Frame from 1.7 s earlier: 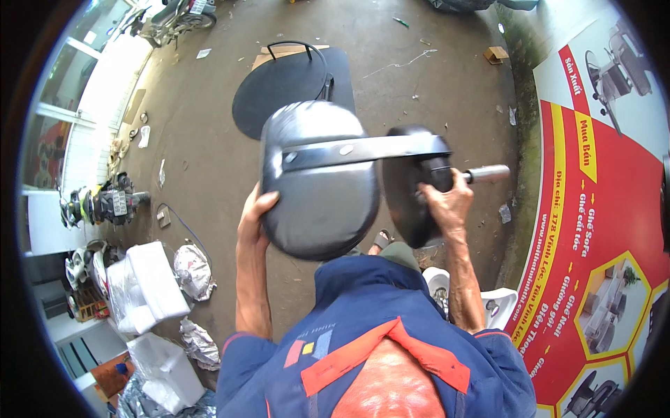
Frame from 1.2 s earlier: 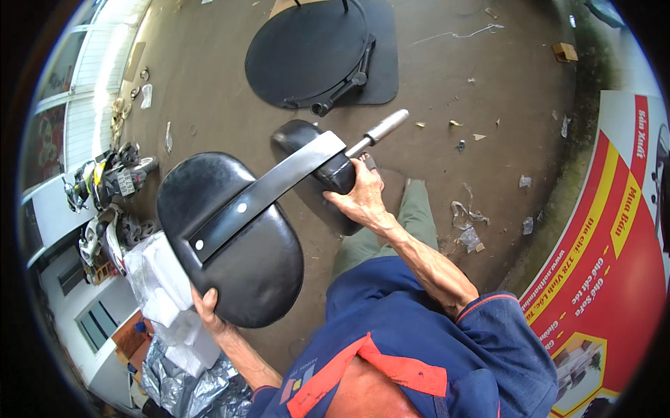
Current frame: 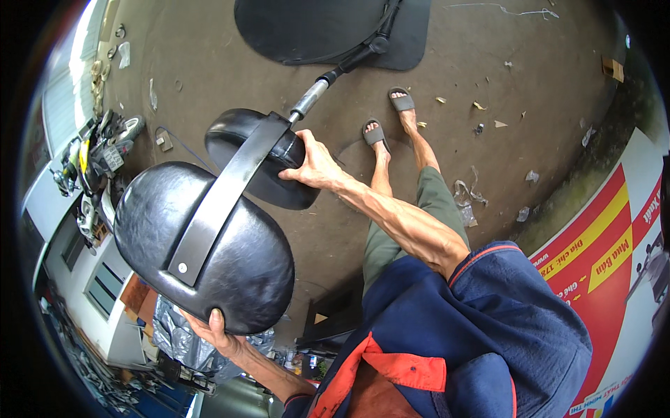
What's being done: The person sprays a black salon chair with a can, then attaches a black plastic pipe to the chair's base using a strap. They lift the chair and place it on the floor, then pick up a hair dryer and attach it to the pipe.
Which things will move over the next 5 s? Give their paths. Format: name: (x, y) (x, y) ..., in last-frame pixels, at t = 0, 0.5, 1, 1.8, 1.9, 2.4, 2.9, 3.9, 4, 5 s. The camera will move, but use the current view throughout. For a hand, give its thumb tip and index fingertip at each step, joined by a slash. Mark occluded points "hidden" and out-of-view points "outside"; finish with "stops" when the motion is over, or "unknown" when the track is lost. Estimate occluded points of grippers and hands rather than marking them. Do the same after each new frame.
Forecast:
black padded chair seat with backrest and chrome post: (228, 204) (235, 149) (272, 131) (302, 123) (292, 119) (296, 90) (296, 90) (293, 122) (291, 122) (285, 125)
left hand: (216, 311)/(181, 290) (266, 277)/(171, 253) (291, 278)/(207, 248) (279, 258)/(229, 198) (258, 234)/(238, 201) (352, 249)/(354, 245) (323, 231)/(320, 222) (294, 63)/(248, 93) (294, 76)/(250, 104) (348, 185)/(270, 240)
right hand: (282, 175)/(295, 136) (310, 148)/(329, 117) (308, 153)/(326, 122) (466, 145)/(473, 136) (516, 159)/(519, 156) (479, 183)/(478, 176) (461, 215)/(464, 214) (611, 162)/(614, 166) (612, 158)/(616, 161) (546, 7)/(549, 6)

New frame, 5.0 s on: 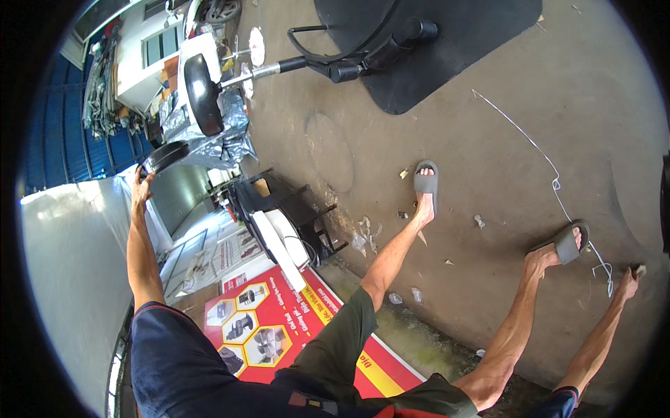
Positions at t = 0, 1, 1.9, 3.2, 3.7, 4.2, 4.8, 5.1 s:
black padded chair seat with backrest and chrome post: (197, 110) (202, 124) (201, 121) (205, 111) (202, 113) (205, 128) (209, 143) (206, 140)
small beige scrap: (639, 272) (207, 96) (211, 106) (261, 67) (280, 69) (276, 80) (271, 93) (268, 100)
left hand: (153, 170)/(141, 165) (140, 172)/(148, 160) (140, 176)/(149, 167) (152, 171)/(151, 164) (155, 168)/(153, 162) (154, 167)/(151, 160) (160, 167)/(156, 162) (160, 165)/(157, 159)
right hand: (630, 267)/(635, 272) (219, 108)/(216, 107) (224, 119)/(219, 115) (266, 68)/(265, 64) (282, 70)/(283, 68) (261, 79)/(264, 77) (272, 87)/(273, 86) (279, 99)/(278, 99)

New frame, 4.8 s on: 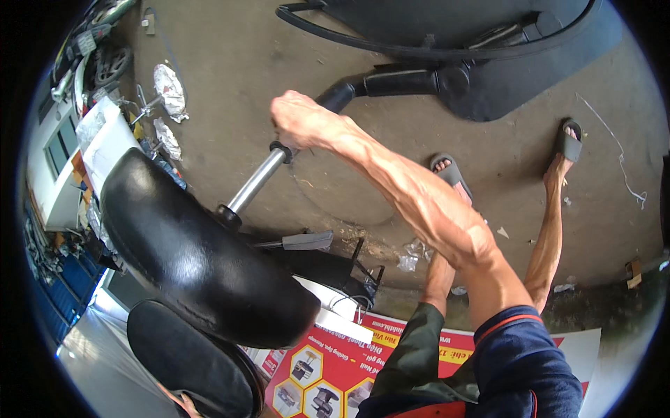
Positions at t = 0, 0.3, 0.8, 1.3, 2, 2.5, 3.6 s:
black padded chair seat with backrest and chrome post: (199, 277) (190, 273) (172, 283) (173, 275) (198, 250) (223, 245) outside
small beige scrap: (304, 143) (305, 158) (320, 113) (281, 104) (286, 101) (484, 240) hidden
left hand: (171, 382)/(153, 369) (167, 378)/(149, 364) (165, 379)/(145, 367) (164, 385)/(143, 372) (178, 393)/(158, 380) (184, 379)/(161, 365) (278, 356)/(277, 336)
right hand: (287, 128)/(286, 126) (309, 147)/(307, 148) (320, 111)/(319, 115) (296, 121)/(292, 111) (305, 108)/(299, 96) (489, 259)/(486, 242) (267, 399)/(255, 388)

